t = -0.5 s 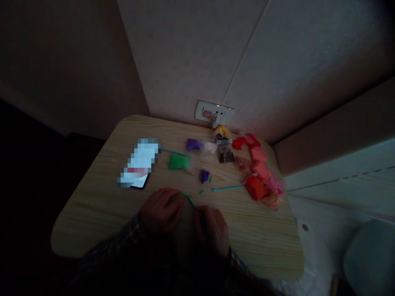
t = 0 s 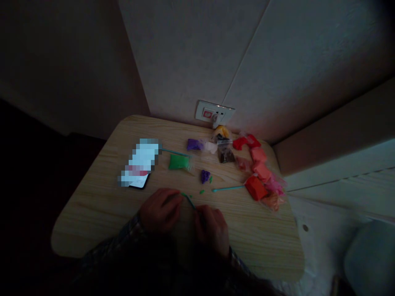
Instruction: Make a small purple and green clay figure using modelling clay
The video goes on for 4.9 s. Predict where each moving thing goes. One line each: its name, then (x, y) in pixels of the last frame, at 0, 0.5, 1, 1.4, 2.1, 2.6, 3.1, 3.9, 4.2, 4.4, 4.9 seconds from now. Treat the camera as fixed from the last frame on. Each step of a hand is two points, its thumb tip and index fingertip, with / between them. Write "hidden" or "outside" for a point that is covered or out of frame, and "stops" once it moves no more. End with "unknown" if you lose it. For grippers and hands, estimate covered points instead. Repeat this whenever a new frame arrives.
teal plastic clay knife: (193, 206) (201, 206) (238, 193) (232, 190) stops
left hand: (177, 204)/(184, 197) (183, 198)/(186, 189) (181, 194)/(183, 192) (181, 193)/(185, 193) (167, 196)/(173, 193) (163, 196)/(172, 193) (167, 195)/(173, 188) unknown
right hand: (200, 211)/(195, 215) (204, 210)/(201, 211) (238, 196)/(236, 194) (235, 189)/(233, 189) (191, 195)/(185, 192) (187, 190)/(184, 191) (189, 193)/(186, 192) unknown

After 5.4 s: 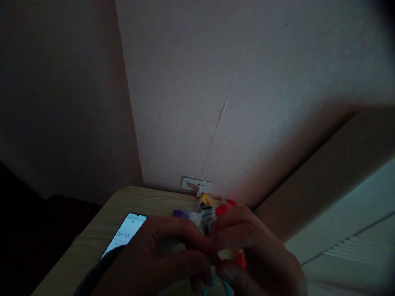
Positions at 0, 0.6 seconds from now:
small green clay piece: (199, 230) (212, 253)
left hand: (213, 257)/(213, 262) (213, 265)/(215, 269)
right hand: (216, 272)/(210, 253) (219, 258)/(215, 255)

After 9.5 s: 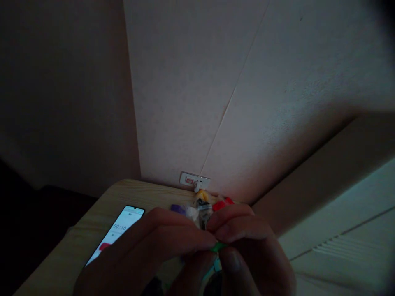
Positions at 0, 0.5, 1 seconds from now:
right hand: (229, 254)/(217, 243) (216, 249)/(213, 244) (215, 246)/(209, 247)

